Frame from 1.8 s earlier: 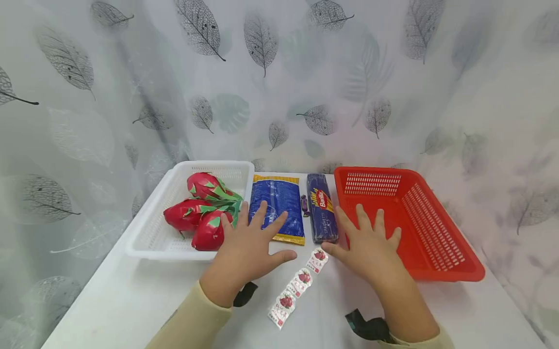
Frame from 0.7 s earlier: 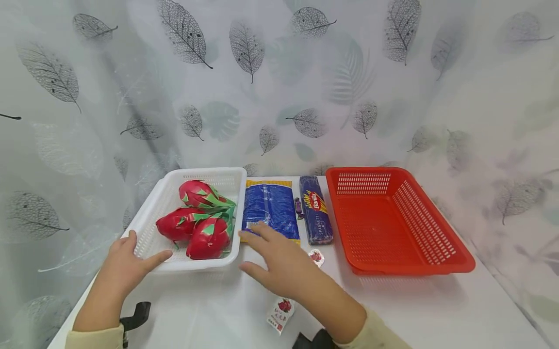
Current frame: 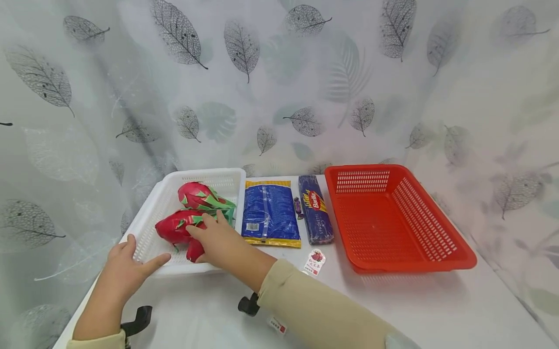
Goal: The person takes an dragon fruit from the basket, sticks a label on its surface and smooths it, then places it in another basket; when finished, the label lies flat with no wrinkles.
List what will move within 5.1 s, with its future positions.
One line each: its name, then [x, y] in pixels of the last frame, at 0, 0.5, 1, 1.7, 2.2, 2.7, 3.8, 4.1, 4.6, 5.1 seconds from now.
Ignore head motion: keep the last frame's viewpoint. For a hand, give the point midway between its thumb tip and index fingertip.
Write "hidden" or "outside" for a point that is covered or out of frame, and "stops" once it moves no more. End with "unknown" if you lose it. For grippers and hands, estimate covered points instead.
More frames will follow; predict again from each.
pink dragon fruit with green tips: [197, 244] [195, 247] [192, 239] [192, 236] [206, 225] [273, 235] [262, 278] [257, 283] stops
right hand: [192, 247] [194, 252] [189, 245] [188, 238] [206, 225] [270, 242] [256, 293] [252, 298] [248, 303] [247, 299]

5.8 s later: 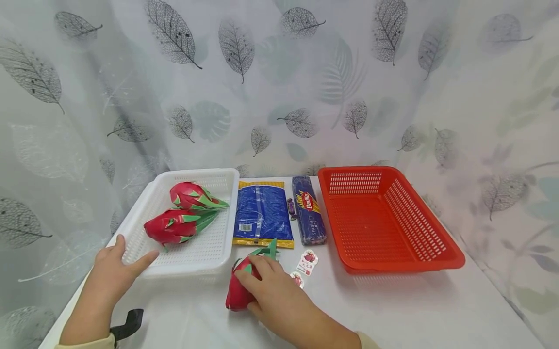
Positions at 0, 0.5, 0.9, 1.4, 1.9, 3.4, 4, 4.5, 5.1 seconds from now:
white label backing strip: [299, 278] [299, 278] [299, 278] [299, 278] [305, 267] [323, 274] [325, 270] [312, 252] [299, 259]
white label with dragon fruit picture: [307, 262] [307, 262] [307, 262] [307, 262] [309, 262] [323, 271] [325, 267] [312, 233] [300, 224]
white label with dragon fruit picture: [296, 280] [296, 280] [296, 280] [296, 280] hidden hidden hidden [309, 268] [297, 269]
left hand: [137, 244] [137, 244] [136, 243] [271, 268] [311, 305] [318, 293] [327, 289] [321, 255] [298, 240]
right hand: [242, 295] [259, 281] [291, 267] [321, 274] [344, 259] [342, 268] [346, 269] [345, 260] [306, 221]

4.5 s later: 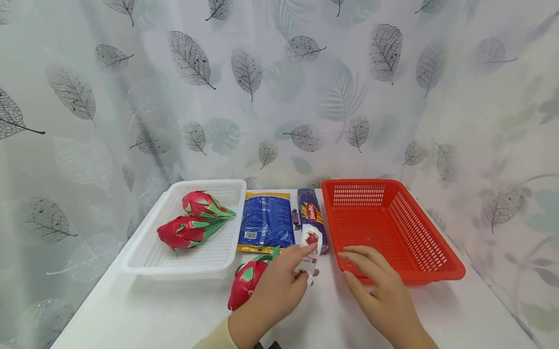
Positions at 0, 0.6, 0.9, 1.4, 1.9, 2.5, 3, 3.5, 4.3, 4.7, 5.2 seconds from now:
pink dragon fruit with green tips: [248, 282] [248, 282] [248, 282] [248, 282] [248, 282] [248, 282] [271, 282] [288, 276] [285, 275] [282, 276] [280, 277]
white label backing strip: [308, 256] [274, 262] [270, 251] [266, 249] [216, 235] [217, 251] [181, 314] stops
white label with dragon fruit picture: [311, 239] [299, 229] [293, 219] [287, 221] [288, 224] [284, 237] [291, 239] [301, 265] [302, 271] [298, 270] [296, 275]
white label with dragon fruit picture: [305, 270] [294, 268] [291, 256] [285, 247] [238, 231] hidden hidden hidden hidden hidden hidden
left hand: [319, 260] [296, 244] [293, 232] [286, 223] [238, 206] [248, 264] [280, 291] [299, 272] [296, 277] stops
right hand: [341, 264] [303, 225] [294, 217] [290, 217] [295, 218] [290, 229] [299, 230] [305, 258] [304, 269] [295, 271] [291, 267]

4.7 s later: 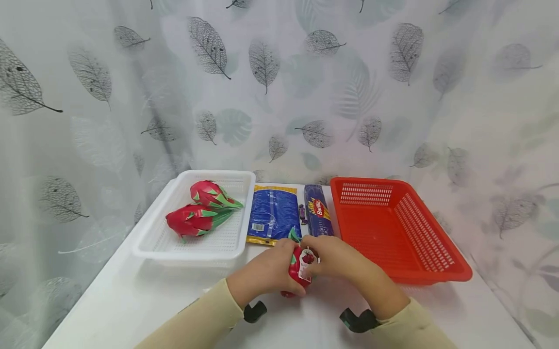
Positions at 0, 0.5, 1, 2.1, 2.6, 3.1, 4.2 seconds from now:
pink dragon fruit with green tips: [297, 268] [295, 269] [292, 269] [287, 268] [320, 237] [402, 217] [402, 246]
white label with dragon fruit picture: [306, 264] [303, 269] [299, 270] [294, 259] [327, 240] [406, 215] [402, 243]
left hand: [305, 271] [303, 271] [300, 271] [295, 268] [309, 245] [354, 247] [360, 247]
right hand: [304, 264] [300, 260] [298, 251] [289, 252] [317, 227] [394, 210] [396, 244]

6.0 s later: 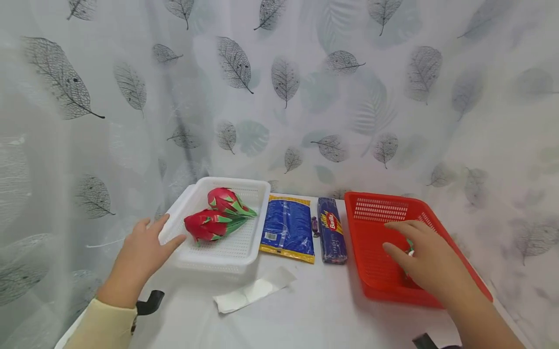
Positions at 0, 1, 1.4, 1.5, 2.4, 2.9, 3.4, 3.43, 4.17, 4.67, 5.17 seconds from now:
pink dragon fruit with green tips: [209, 225] [209, 225] [203, 224] [203, 226] [223, 244] [234, 228] [298, 244] [301, 248] [315, 285] [315, 285] [320, 284]
right hand: [384, 239] [221, 238] [203, 226] [201, 226] [220, 248] [232, 232] [296, 257] [300, 261] [318, 304] [318, 305] [321, 308]

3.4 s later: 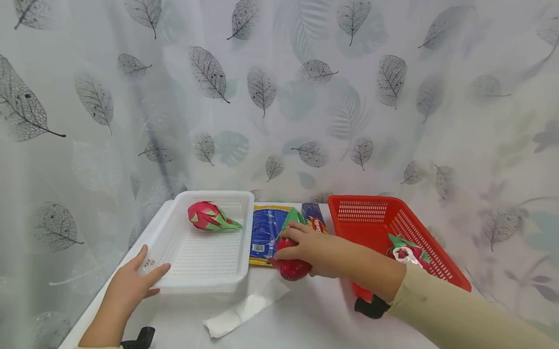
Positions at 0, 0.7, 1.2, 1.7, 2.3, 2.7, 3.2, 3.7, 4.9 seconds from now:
pink dragon fruit with green tips: [293, 258] [309, 294] [309, 295] [315, 293] stops
white label backing strip: [247, 308] [247, 308] [247, 308] [247, 308] [247, 308] [273, 282] [304, 275] [316, 278] [286, 306]
white label with dragon fruit picture: hidden hidden hidden hidden hidden hidden [285, 265] [297, 264] [321, 265]
right hand: [292, 272] [314, 313] [314, 314] [318, 317] [337, 326] [339, 323] [323, 283] [298, 254] [329, 255]

